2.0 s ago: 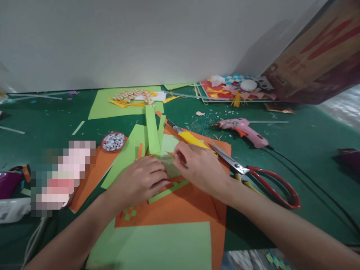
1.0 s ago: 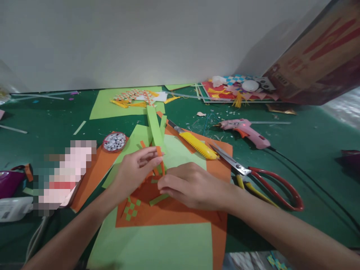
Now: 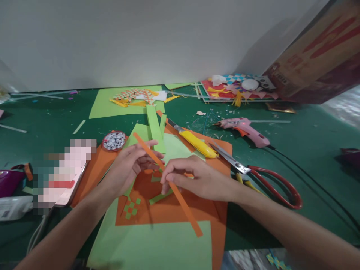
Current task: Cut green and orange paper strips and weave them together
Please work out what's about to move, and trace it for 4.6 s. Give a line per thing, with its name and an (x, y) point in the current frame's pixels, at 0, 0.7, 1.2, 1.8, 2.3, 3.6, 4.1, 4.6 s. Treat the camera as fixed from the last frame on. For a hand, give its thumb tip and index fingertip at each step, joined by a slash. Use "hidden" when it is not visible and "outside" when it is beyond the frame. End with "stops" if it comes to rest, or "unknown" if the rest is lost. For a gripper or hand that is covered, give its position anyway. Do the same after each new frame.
long orange paper strip: (167, 178) (159, 157) (151, 157) (156, 160) (159, 162) (165, 168) stops
left hand: (150, 148)/(157, 143) (155, 149)/(160, 155) (141, 136)/(140, 142) (159, 153)/(156, 162) (164, 160)/(163, 166) (170, 172)/(164, 178) stops
right hand: (164, 176)/(164, 188) (165, 167)/(168, 163) (165, 169)/(172, 177) (175, 154)/(167, 160) (168, 158)/(162, 145) (169, 166)/(167, 162) (168, 170)/(165, 164) (168, 166)/(168, 164)

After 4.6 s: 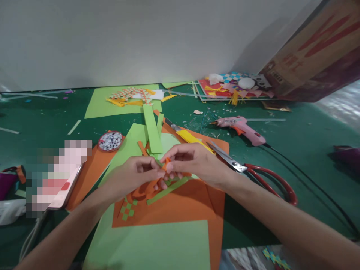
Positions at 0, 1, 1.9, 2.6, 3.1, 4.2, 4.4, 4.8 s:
long orange paper strip: (163, 167) (162, 164) (158, 180) (157, 181) (156, 177) (158, 181) stops
left hand: (168, 174)/(161, 179) (164, 166)/(153, 173) (167, 170)/(153, 171) (167, 169)/(154, 169) (163, 162)/(152, 164) (167, 168)/(157, 170) stops
right hand: (164, 166)/(164, 165) (160, 169)/(162, 166) (161, 167)/(162, 173) (163, 168)/(162, 172) (164, 161)/(165, 161) (164, 162)/(168, 168) (164, 162)/(168, 167) (163, 163)/(163, 168)

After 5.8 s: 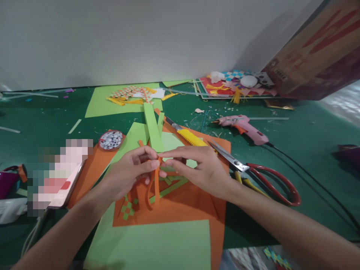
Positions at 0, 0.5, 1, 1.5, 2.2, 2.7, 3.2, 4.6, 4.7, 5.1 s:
long orange paper strip: (157, 178) (156, 179) (158, 179) (157, 179) (159, 179) (160, 183) (160, 184) (165, 168) stops
left hand: (164, 161)/(155, 162) (163, 160)/(155, 160) (163, 162)/(155, 162) (162, 162)/(155, 161) (163, 163)/(153, 162) (167, 168)/(156, 167) (167, 168)/(155, 169) (166, 171)/(167, 188) (166, 171)/(166, 188) (168, 170)/(164, 190)
right hand: (167, 161)/(155, 159) (166, 162)/(153, 154) (165, 165)/(151, 154) (165, 166)/(150, 156) (164, 165)/(153, 158) (164, 165)/(166, 172) (163, 166)/(164, 173) (168, 160)/(172, 167) stops

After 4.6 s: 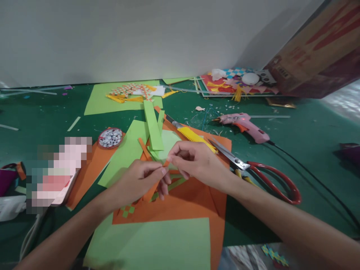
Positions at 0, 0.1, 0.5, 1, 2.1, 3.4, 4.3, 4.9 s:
long orange paper strip: (165, 166) (165, 166) (167, 164) (169, 160) (172, 156) (172, 156) (166, 161) (168, 171)
left hand: (166, 169)/(167, 186) (166, 168)/(166, 185) (168, 168)/(164, 188) (168, 168)/(164, 187) (169, 167)/(166, 189) (165, 167)/(172, 186) (131, 141)/(128, 170) (166, 171)/(165, 168)
right hand: (168, 158)/(172, 164) (168, 158)/(172, 164) (169, 156)/(173, 162) (178, 143)/(181, 150) (188, 132)/(193, 139) (190, 130)/(193, 136) (182, 141)/(181, 146) (173, 165)/(171, 170)

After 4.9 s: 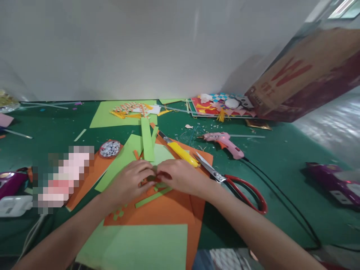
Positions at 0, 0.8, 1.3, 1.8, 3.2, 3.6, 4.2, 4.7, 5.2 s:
long orange paper strip: (156, 180) (154, 181) (154, 181) (154, 181) (157, 180) (163, 173) (161, 167) (163, 174) (165, 175)
narrow green paper strip: (153, 197) (153, 197) (153, 197) (153, 197) (153, 197) (181, 168) (180, 170) (183, 166) (179, 163)
left hand: (155, 180)/(155, 178) (152, 179)/(153, 180) (151, 178)/(152, 182) (152, 179)/(153, 183) (152, 166)/(139, 175) (162, 187)/(155, 184) (151, 176)/(154, 179) (156, 172)/(154, 176) (158, 176)/(156, 180)
right hand: (162, 175)/(160, 180) (152, 201)/(147, 207) unknown

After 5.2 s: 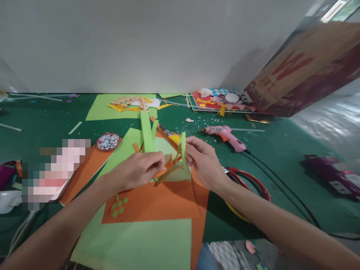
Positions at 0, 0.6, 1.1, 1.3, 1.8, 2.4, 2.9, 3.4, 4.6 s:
long orange paper strip: (168, 165) (169, 158) (163, 149) (163, 150) (165, 150) (171, 144) (173, 140) (168, 144) (180, 149)
narrow green paper strip: (183, 152) (179, 163) (175, 152) (175, 154) (181, 165) (183, 161) (177, 158) (178, 161) (180, 173)
left hand: (159, 167)/(158, 172) (158, 160)/(155, 170) (154, 152)/(149, 157) (157, 154)/(150, 159) (157, 153)/(153, 157) (170, 158)/(158, 154) (165, 154)/(161, 148) (164, 155)/(164, 147) (166, 162)/(167, 163)
right hand: (180, 144)/(184, 147) (181, 142)/(177, 141) (175, 156)/(165, 144) (168, 164)/(167, 157) (170, 159)/(177, 164) (170, 152)/(177, 159) (164, 155)/(174, 167) (167, 157)/(177, 169) (166, 157)/(173, 163)

